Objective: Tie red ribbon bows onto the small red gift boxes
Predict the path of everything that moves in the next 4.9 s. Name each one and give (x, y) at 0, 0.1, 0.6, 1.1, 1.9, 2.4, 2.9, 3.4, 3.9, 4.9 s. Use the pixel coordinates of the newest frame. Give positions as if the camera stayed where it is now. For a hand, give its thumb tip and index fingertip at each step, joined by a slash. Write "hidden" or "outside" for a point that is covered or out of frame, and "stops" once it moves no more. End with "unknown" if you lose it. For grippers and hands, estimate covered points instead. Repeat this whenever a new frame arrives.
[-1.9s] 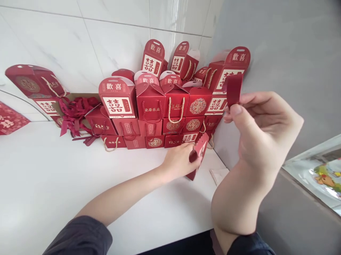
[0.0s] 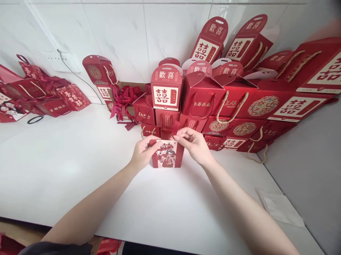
red gift box with couple illustration: (168, 154) (168, 155) (166, 162) (164, 160) (170, 166) (170, 164) (169, 164) (168, 164) (167, 161) (167, 161)
short red ribbon loop: (175, 129) (175, 130) (184, 127) (180, 131) (172, 141) (167, 140) (166, 138) (170, 145) (183, 130) hidden
left hand: (162, 142)/(162, 143) (162, 143)/(163, 144) (158, 139)/(158, 146) (155, 137)/(153, 146) (163, 145)/(163, 152) (164, 147)/(164, 152) (164, 147)/(164, 150) (166, 150)/(167, 146) (162, 140)/(167, 137) (124, 125)/(120, 123)
right hand: (176, 137)/(177, 137) (175, 139)/(177, 138) (182, 138)/(186, 136) (178, 140)/(180, 140) (170, 151)/(173, 151) (174, 147)/(175, 146) (172, 146)/(171, 145) (176, 151)/(177, 155) (191, 140)/(189, 139) (184, 143)/(184, 146)

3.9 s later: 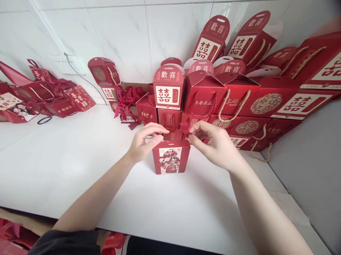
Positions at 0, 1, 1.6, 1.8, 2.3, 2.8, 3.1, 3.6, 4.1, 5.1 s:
red ribbon strap with flower-shaped end: (133, 125) (133, 125) (131, 120) (141, 119) (166, 138) (168, 198) (163, 206) (162, 197) (180, 153) (169, 151)
left hand: (164, 137)/(170, 135) (127, 125)/(123, 122) (120, 117)/(125, 115) (124, 114)/(135, 110) (161, 154)/(160, 135) (179, 168)/(178, 168) (181, 184)/(178, 186) (175, 175)/(175, 177) (175, 156)/(172, 160) (162, 149)/(175, 142)
right hand: (193, 137)/(190, 136) (186, 141)/(186, 144) (187, 140)/(189, 143) (182, 143)/(179, 136) (185, 154)/(187, 154) (189, 170)/(185, 165) (184, 186)/(181, 185) (189, 170)/(185, 167) (182, 157)/(179, 158) (184, 152)/(179, 155)

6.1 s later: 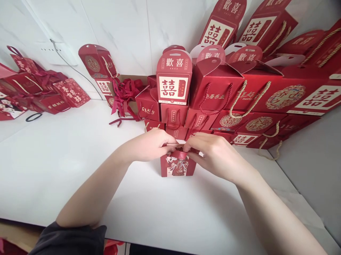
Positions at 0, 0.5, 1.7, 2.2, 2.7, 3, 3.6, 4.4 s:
red gift box with couple illustration: (178, 162) (175, 163) hidden hidden (185, 177) (177, 165) (188, 171) (188, 169)
red ribbon strap with flower-shaped end: (180, 154) (179, 152) (248, 241) (227, 193) (186, 135) (179, 139) (186, 142) (183, 142)
right hand: (190, 151)/(188, 154) (188, 148)/(183, 151) (211, 198)/(211, 201) (217, 169)/(216, 170) (194, 144)/(195, 144) (185, 145)/(184, 149) (193, 132)/(196, 115) (192, 145)/(189, 147)

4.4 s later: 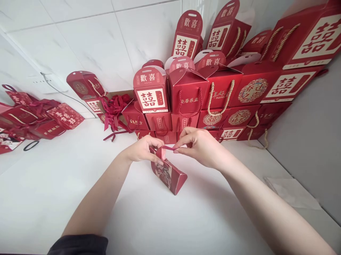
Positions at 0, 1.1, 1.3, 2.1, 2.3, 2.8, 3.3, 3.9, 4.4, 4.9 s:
red gift box with couple illustration: (169, 174) (168, 174) (169, 174) (168, 175) (168, 175) (171, 182) (177, 168) (169, 165) (171, 166) (174, 166)
red ribbon strap with flower-shaped end: (168, 149) (163, 155) (164, 155) (162, 156) (162, 155) (167, 160) (168, 137) (170, 137) (170, 140) (173, 142)
left hand: (162, 168)/(163, 160) (165, 166)/(160, 156) (165, 165)/(160, 157) (165, 168)/(158, 158) (165, 169)/(159, 157) (170, 169)/(166, 149) (168, 148)/(158, 156) (165, 148)/(160, 154) (169, 150)/(165, 156) unknown
right hand: (176, 150)/(174, 152) (172, 158)/(169, 161) (172, 157)/(169, 162) (175, 161)/(171, 165) (175, 161)/(169, 164) (178, 167)/(173, 168) (176, 145)/(175, 148) (175, 140)/(177, 136) (173, 141)/(174, 144) (177, 145)/(178, 146)

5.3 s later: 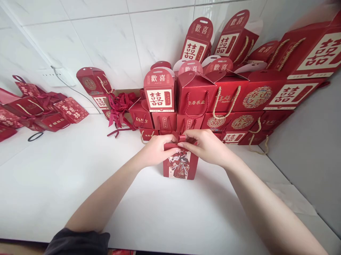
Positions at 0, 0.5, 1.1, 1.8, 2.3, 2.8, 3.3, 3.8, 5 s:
red gift box with couple illustration: (181, 164) (181, 164) (183, 165) (180, 164) (178, 163) (178, 163) (174, 175) (170, 191) hidden
red ribbon strap with flower-shaped end: (182, 140) (183, 140) (184, 140) (182, 143) (179, 139) (177, 141) (165, 157) (157, 157) hidden
left hand: (180, 150)/(183, 145) (180, 149)/(180, 151) (181, 148)/(176, 155) (184, 150)/(181, 149) (177, 146)/(178, 147) (182, 150)/(181, 147) (167, 165)/(170, 163) (157, 159)/(164, 165) unknown
right hand: (181, 144)/(190, 148) (183, 143)/(189, 148) (184, 150)/(191, 147) (188, 149)/(184, 145) (185, 144)/(187, 142) (187, 142)/(177, 146) (193, 143)/(187, 147) (194, 145)/(190, 150) (193, 144)/(193, 150)

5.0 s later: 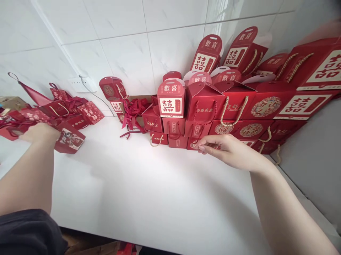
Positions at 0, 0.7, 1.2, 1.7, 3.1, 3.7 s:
red gift box with double-happiness label: (171, 101) (171, 101) (171, 101) (171, 101) (197, 173) (199, 175)
thin dark red ribbon: (126, 134) (133, 133) (139, 123) (149, 122) hidden hidden
right hand: (201, 148)/(201, 154) (248, 139)/(240, 139) (282, 135)/(267, 134) (315, 165)/(304, 160) (208, 170)/(206, 177) (198, 169)/(203, 177)

